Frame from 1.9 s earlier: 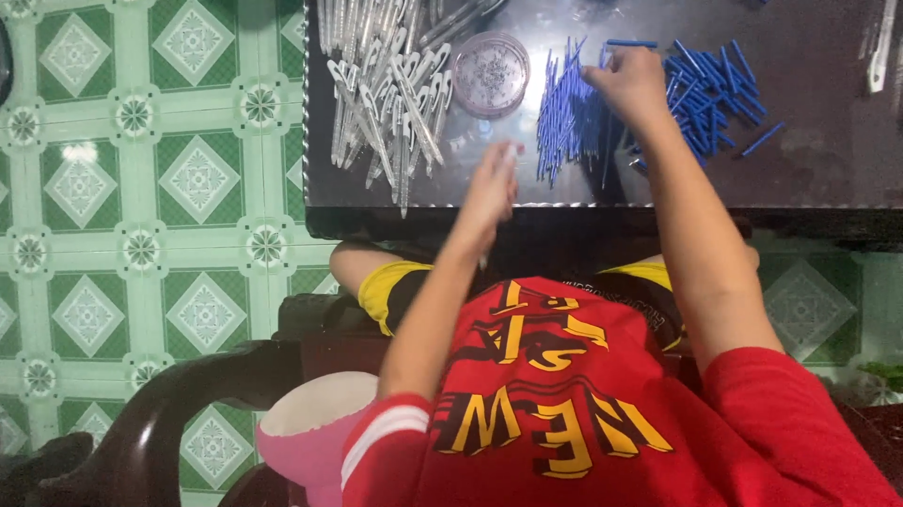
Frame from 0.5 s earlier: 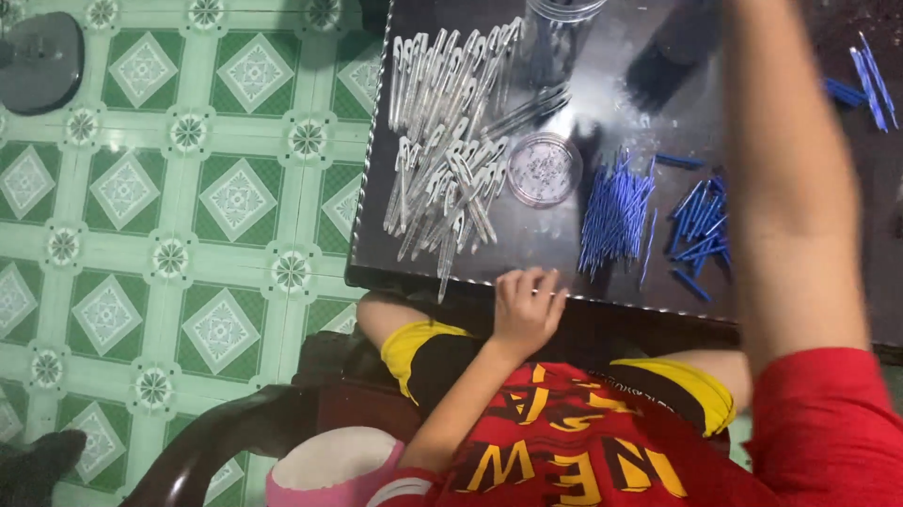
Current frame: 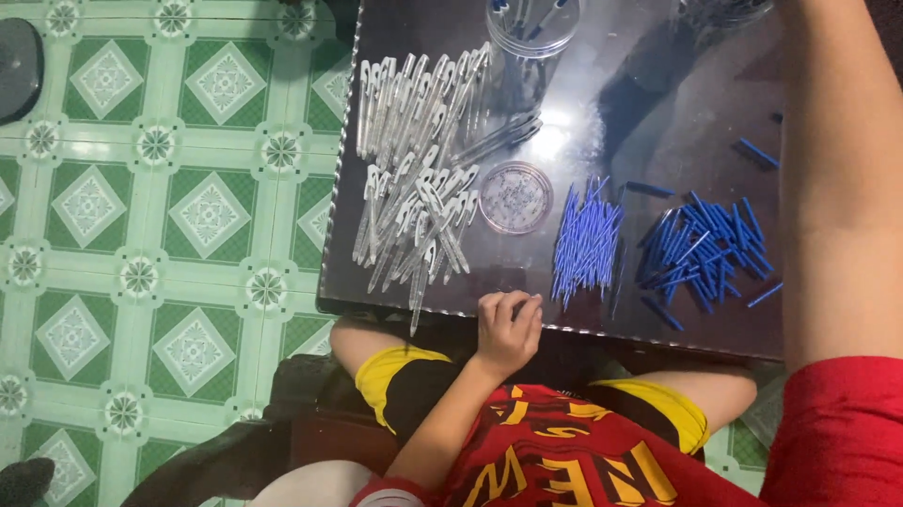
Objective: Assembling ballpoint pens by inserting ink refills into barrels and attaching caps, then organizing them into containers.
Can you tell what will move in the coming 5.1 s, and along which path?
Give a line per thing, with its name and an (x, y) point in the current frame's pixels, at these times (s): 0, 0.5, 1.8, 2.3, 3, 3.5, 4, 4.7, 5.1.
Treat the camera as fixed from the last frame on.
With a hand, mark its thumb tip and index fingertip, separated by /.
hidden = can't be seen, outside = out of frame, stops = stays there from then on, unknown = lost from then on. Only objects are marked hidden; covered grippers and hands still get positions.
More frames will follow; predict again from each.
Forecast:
clear jar full of pens: hidden (706, 26) (638, 112) (628, 100) stops
clear pen with white clip: hidden hidden hidden hidden (624, 380) (627, 389) (615, 393) (588, 428) (580, 377)
dark blue pen tube: hidden hidden hidden hidden hidden hidden hidden (652, 430) (747, 254)
left hand: (539, 310)/(541, 296) (569, 42)/outside (615, 323)/(607, 292) (598, 317)/(593, 294) (627, 363)/(619, 325) (612, 393)/(639, 371) (607, 406)/(639, 371) (573, 427)/(617, 400) (568, 380)/(606, 356)

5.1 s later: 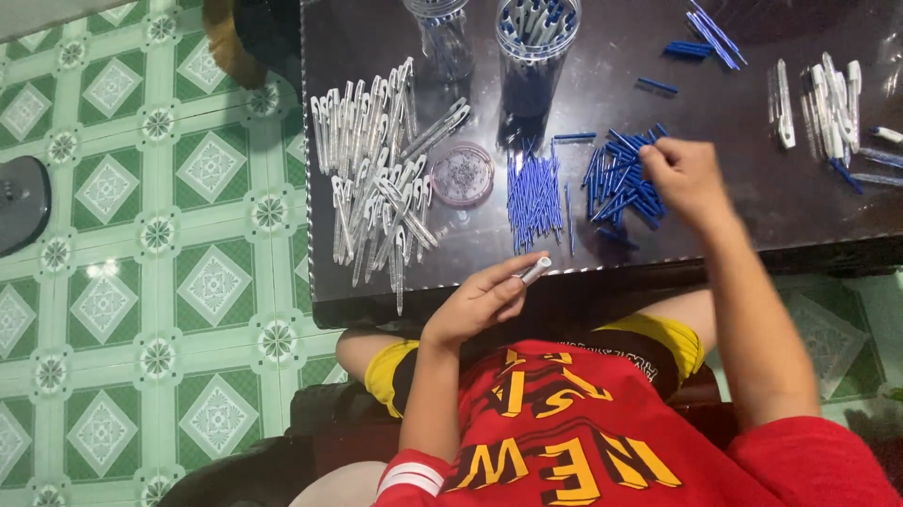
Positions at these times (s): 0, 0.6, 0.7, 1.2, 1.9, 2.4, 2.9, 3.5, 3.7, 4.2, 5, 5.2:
clear pen with white clip: (526, 276) (532, 255) (542, 258) (500, 266) (518, 273) (496, 287) (474, 298) (430, 334) (425, 335) (422, 341) (378, 200) (374, 193)
dark blue pen tube: (650, 154) (639, 201) hidden hidden hidden hidden hidden hidden hidden hidden hidden hidden
thin blue ink refill: hidden hidden hidden hidden (536, 265) (575, 212) (537, 185) hidden hidden hidden hidden hidden
left hand: (517, 280)/(543, 252) (525, 263)/(542, 237) (534, 270)/(553, 243) (495, 276)/(509, 263) (519, 275)/(526, 270) (510, 274)/(515, 280) (478, 282)/(490, 283) (484, 315)/(480, 298) (490, 321)/(480, 297) (475, 310)/(462, 293) (389, 206)/(390, 197) (397, 203)/(389, 186)
right hand: (646, 148)/(653, 172) (620, 191)/(633, 190) (589, 218)/(591, 213) (523, 259)/(514, 253) (541, 256)/(540, 246) (569, 206)/(580, 183) (527, 201)/(530, 171) (487, 277)/(470, 286) (486, 282)/(471, 285) (469, 292)/(464, 286) (506, 102)/(503, 104) (543, 27)/(542, 19)

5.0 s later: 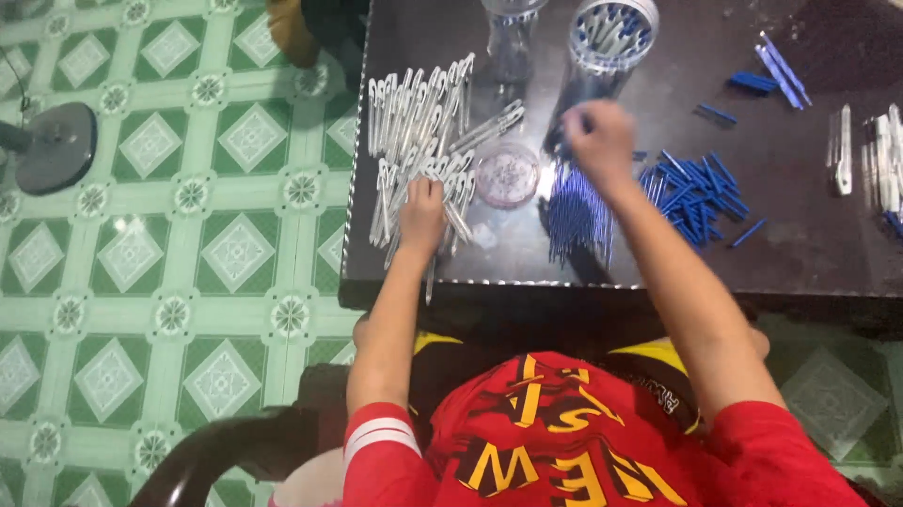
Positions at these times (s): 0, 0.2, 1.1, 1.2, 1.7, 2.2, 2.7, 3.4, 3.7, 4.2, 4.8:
clear pen with white clip: hidden hidden (690, 35) (663, 182) (516, 313) (564, 329) (525, 294) (507, 299) (511, 295) (525, 292) (495, 281)
thin blue ink refill: hidden hidden hidden hidden hidden hidden hidden hidden hidden (577, 262) (573, 200)
left hand: (433, 197)/(436, 189) (441, 196)/(436, 177) (539, 287)/(521, 269) (572, 294)/(542, 273) (559, 305)/(550, 295) (568, 314)/(585, 317) (525, 288)/(548, 283) (554, 289)/(552, 288) (554, 302)/(548, 301) (543, 291)/(551, 275) (513, 276)/(513, 267)
right hand: (568, 111)/(566, 113) (620, 42)/(619, 34) (723, 35)/(732, 51) (687, 166)/(699, 185) (570, 276)/(581, 305) (580, 311)/(595, 315) (684, 193)/(685, 189) (559, 270)/(537, 277) (560, 288)/(546, 282) (610, 221)/(608, 228) (560, 207)/(576, 197)

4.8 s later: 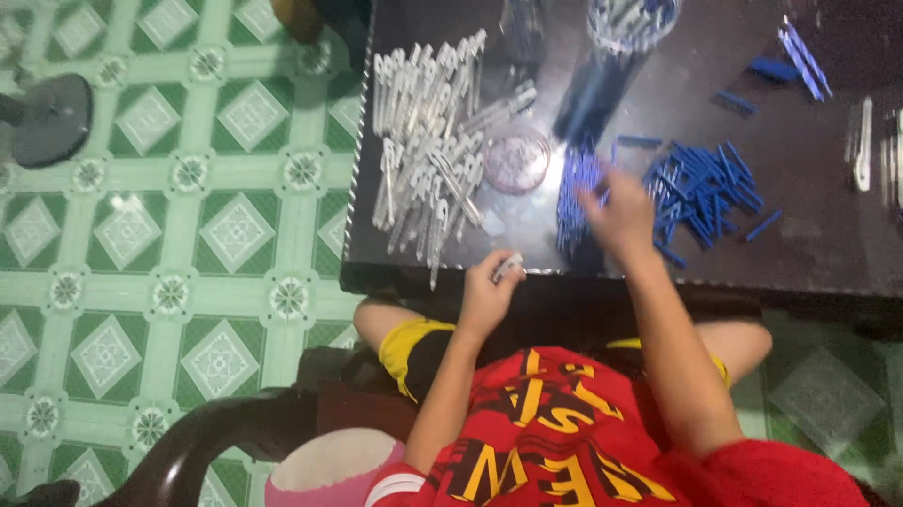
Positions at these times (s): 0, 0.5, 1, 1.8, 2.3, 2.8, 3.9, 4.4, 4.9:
clear pen with white clip: (504, 269) (457, 282) (449, 271) (411, 185) (409, 205) hidden hidden hidden hidden
clear pen with white clip: hidden hidden hidden hidden hidden hidden (563, 305) (565, 326) (564, 345)
left hand: (522, 264)/(522, 255) (508, 291)/(503, 283) (500, 246)/(498, 232) (450, 179)/(424, 155) (411, 229)/(402, 211) (403, 212)/(398, 204) (550, 328)/(556, 303) (551, 341)/(585, 314) (553, 349)/(587, 359)
right hand: (573, 194)/(590, 185) (511, 274)/(508, 264) (530, 226)/(527, 220) (649, 45)/(652, 32) unknown

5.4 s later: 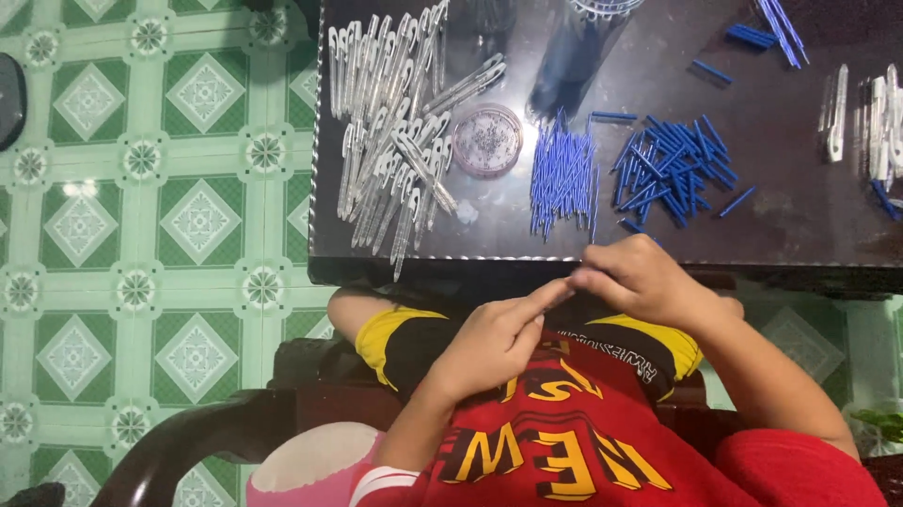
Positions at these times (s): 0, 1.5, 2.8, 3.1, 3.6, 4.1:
clear pen with white clip: (559, 293) (523, 314) (522, 303) (522, 273) (497, 271) (451, 133)
thin blue ink refill: hidden hidden hidden (569, 244) (570, 149) hidden
left hand: (536, 314)/(572, 275) (543, 263)/(558, 251) (522, 306)/(526, 287) (529, 284)/(548, 256) (510, 269)/(515, 245) (467, 152)/(475, 139)
right hand: (575, 274)/(595, 280) (674, 147)/(681, 143) (531, 287)/(523, 284) (572, 234)/(564, 239) (568, 141)/(590, 159) (595, 219)/(607, 246)

